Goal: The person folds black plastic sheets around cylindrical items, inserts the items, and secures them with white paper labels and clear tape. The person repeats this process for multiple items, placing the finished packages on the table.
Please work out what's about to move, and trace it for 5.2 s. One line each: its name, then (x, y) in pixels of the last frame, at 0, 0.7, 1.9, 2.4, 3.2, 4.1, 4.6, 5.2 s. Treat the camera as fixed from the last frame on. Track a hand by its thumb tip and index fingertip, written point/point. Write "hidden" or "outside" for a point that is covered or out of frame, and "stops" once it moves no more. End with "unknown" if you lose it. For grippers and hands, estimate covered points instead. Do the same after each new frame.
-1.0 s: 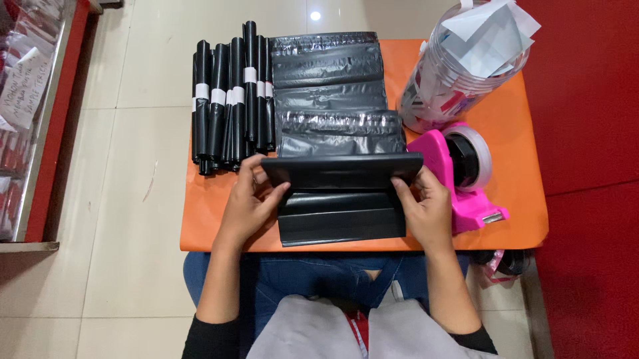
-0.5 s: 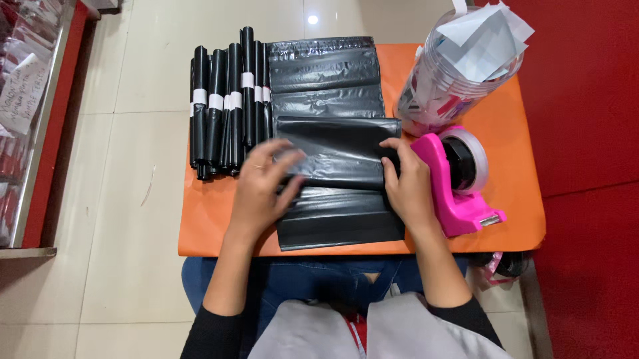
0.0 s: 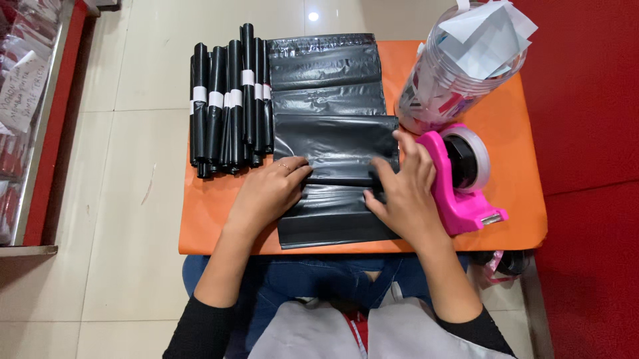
black plastic mailer bag: (336, 151) (327, 177) (335, 166) (338, 167) (334, 165) stops
left hand: (298, 184)/(308, 170) (278, 150)/(268, 109) (321, 211)/(323, 187) (322, 170)/(314, 139) (309, 213)/(313, 196) (318, 180)/(326, 167) (310, 184)/(326, 170) (312, 185)/(310, 176)
right hand: (370, 192)/(376, 162) (387, 149)/(375, 129) (346, 183)/(349, 151) (366, 171)/(391, 131) (379, 192)/(368, 182) (375, 166)/(387, 133) (361, 177)/(356, 160) (358, 180)/(357, 177)

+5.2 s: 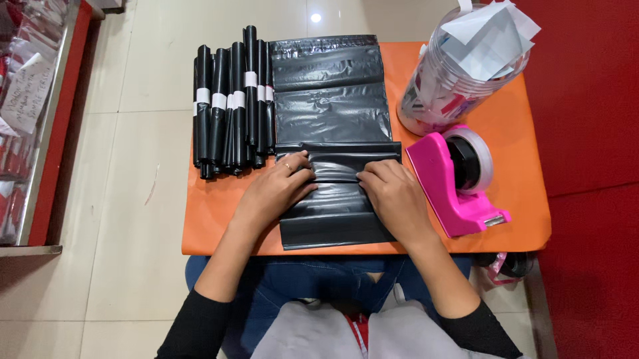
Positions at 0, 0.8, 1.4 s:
left hand: (315, 186)/(314, 178) (317, 172)/(316, 174) (317, 173)/(315, 172)

